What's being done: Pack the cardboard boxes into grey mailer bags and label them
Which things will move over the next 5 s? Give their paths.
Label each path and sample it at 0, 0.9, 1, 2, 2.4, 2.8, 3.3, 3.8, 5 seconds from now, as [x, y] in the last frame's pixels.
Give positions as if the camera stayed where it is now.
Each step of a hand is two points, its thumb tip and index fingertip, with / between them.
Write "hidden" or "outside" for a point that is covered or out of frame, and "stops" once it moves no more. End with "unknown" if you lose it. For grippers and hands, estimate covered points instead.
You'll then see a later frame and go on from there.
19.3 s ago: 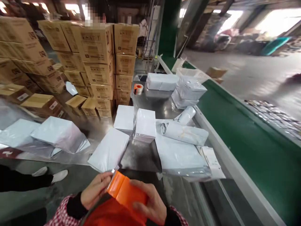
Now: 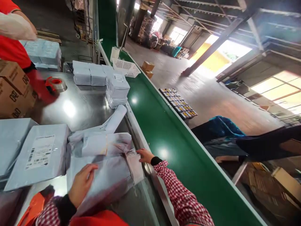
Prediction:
white shipping label: hidden [135, 161] [135, 161] [81, 144] [39, 131] outside [1, 145] outside outside
white shipping label: hidden hidden hidden hidden hidden hidden hidden [130, 162] [145, 165]
folded strip of shipping labels: [135, 166] [140, 168] [140, 167] [135, 161] hidden hidden hidden [132, 165] [145, 165]
left hand: [94, 171]/[97, 168] [133, 179]/[135, 171] [131, 174]/[137, 164] [137, 167]/[138, 164] [69, 192]/[78, 186] outside [9, 165]/[10, 152] [76, 166]/[80, 159] [134, 168]/[137, 161]
right hand: [139, 157]/[136, 154] [144, 172]/[140, 166] [143, 169]/[140, 166] unknown

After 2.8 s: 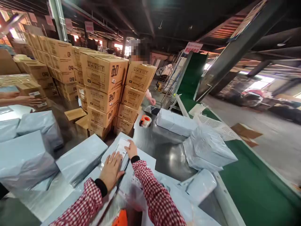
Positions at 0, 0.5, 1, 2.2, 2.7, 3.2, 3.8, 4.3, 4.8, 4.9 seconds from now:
white shipping label: hidden hidden outside outside outside outside [82, 208] [81, 207] [87, 207] [87, 207]
left hand: [121, 170]/[121, 157] [120, 169]/[122, 160] [175, 225]/[175, 218] outside outside outside outside/[84, 223] outside outside outside

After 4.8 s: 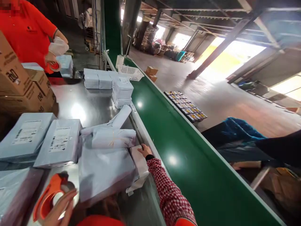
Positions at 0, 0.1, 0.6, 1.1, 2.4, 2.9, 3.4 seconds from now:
white shipping label: hidden hidden [153, 170] [142, 154] hidden outside outside
folded strip of shipping labels: [139, 164] [141, 162] [151, 162] [146, 157] hidden hidden hidden
left hand: [73, 202]/[77, 193] [102, 187]/[104, 180] [146, 164]/[146, 168] [136, 168]/[139, 159] unknown
right hand: [140, 149]/[140, 146] [140, 150]/[142, 147] [161, 173]/[155, 173] [151, 163]/[147, 158] unknown

